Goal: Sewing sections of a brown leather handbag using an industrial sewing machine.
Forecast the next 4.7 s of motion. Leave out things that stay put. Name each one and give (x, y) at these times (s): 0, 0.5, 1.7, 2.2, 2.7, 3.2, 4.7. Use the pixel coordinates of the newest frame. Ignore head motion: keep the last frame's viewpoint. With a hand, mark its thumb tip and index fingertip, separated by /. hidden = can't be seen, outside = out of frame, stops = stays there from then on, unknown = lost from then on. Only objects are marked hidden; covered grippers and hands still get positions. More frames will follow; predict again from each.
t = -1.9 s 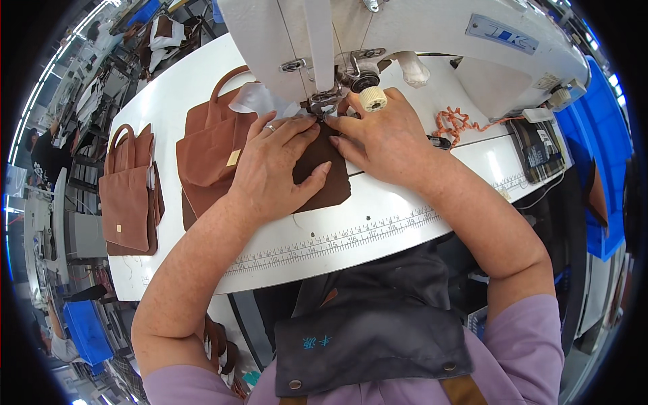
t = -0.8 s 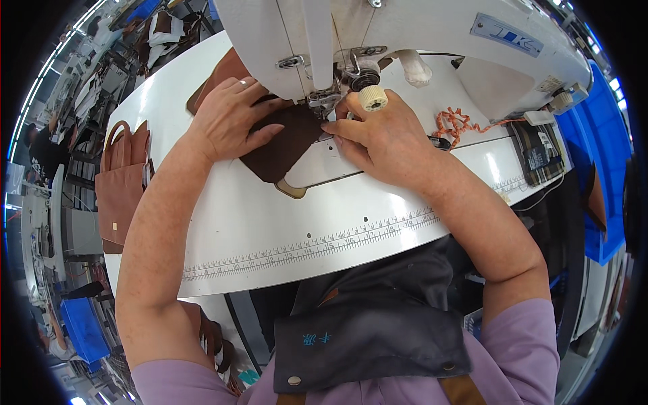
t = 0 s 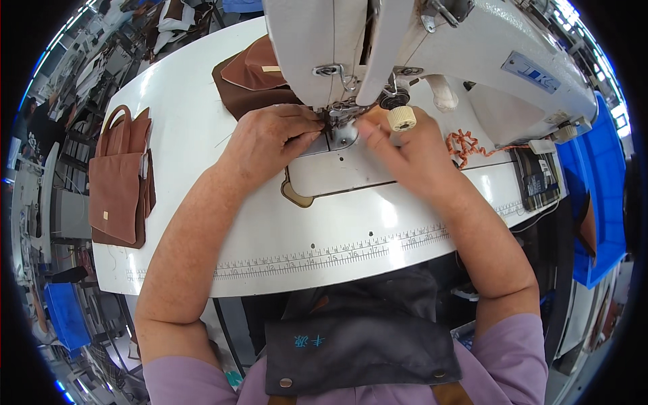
brown leather handbag with white lining: (263, 86) (266, 84) (224, 192) (291, 272) (300, 280) (299, 289) (311, 292)
left hand: (312, 133)/(316, 123) (316, 134)/(319, 127) (225, 246)/(228, 235) (249, 285)/(259, 293) (248, 269)/(236, 289) (316, 267)/(323, 260) (312, 206)/(300, 198)
right hand: (359, 144)/(361, 130) (404, 86)/(390, 112) (376, 133)/(395, 144) (345, 247)/(341, 201) (346, 238)/(335, 203) (346, 239)/(331, 207) (340, 235)/(336, 222)

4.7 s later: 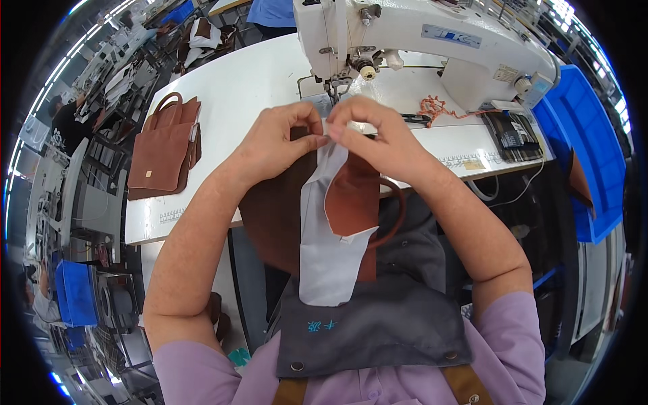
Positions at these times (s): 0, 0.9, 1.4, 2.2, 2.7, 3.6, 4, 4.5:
brown leather handbag with white lining: (319, 208) (312, 205) (305, 208) (302, 216) (303, 216) (331, 183) (343, 189) (352, 178)
left hand: (321, 142)/(313, 137) (290, 185)/(281, 177) (292, 193)/(283, 188) (288, 200)/(274, 205) (287, 201)/(271, 206) (323, 152)/(314, 124) (329, 126)/(332, 111) (365, 154)/(357, 120)
right hand: (338, 148)/(336, 144) (325, 171)/(333, 169) (319, 175)/(328, 174) (314, 200)/(326, 197) (314, 188)/(326, 190) (353, 141)/(353, 140) (356, 124)/(358, 121) (364, 123)/(366, 118)

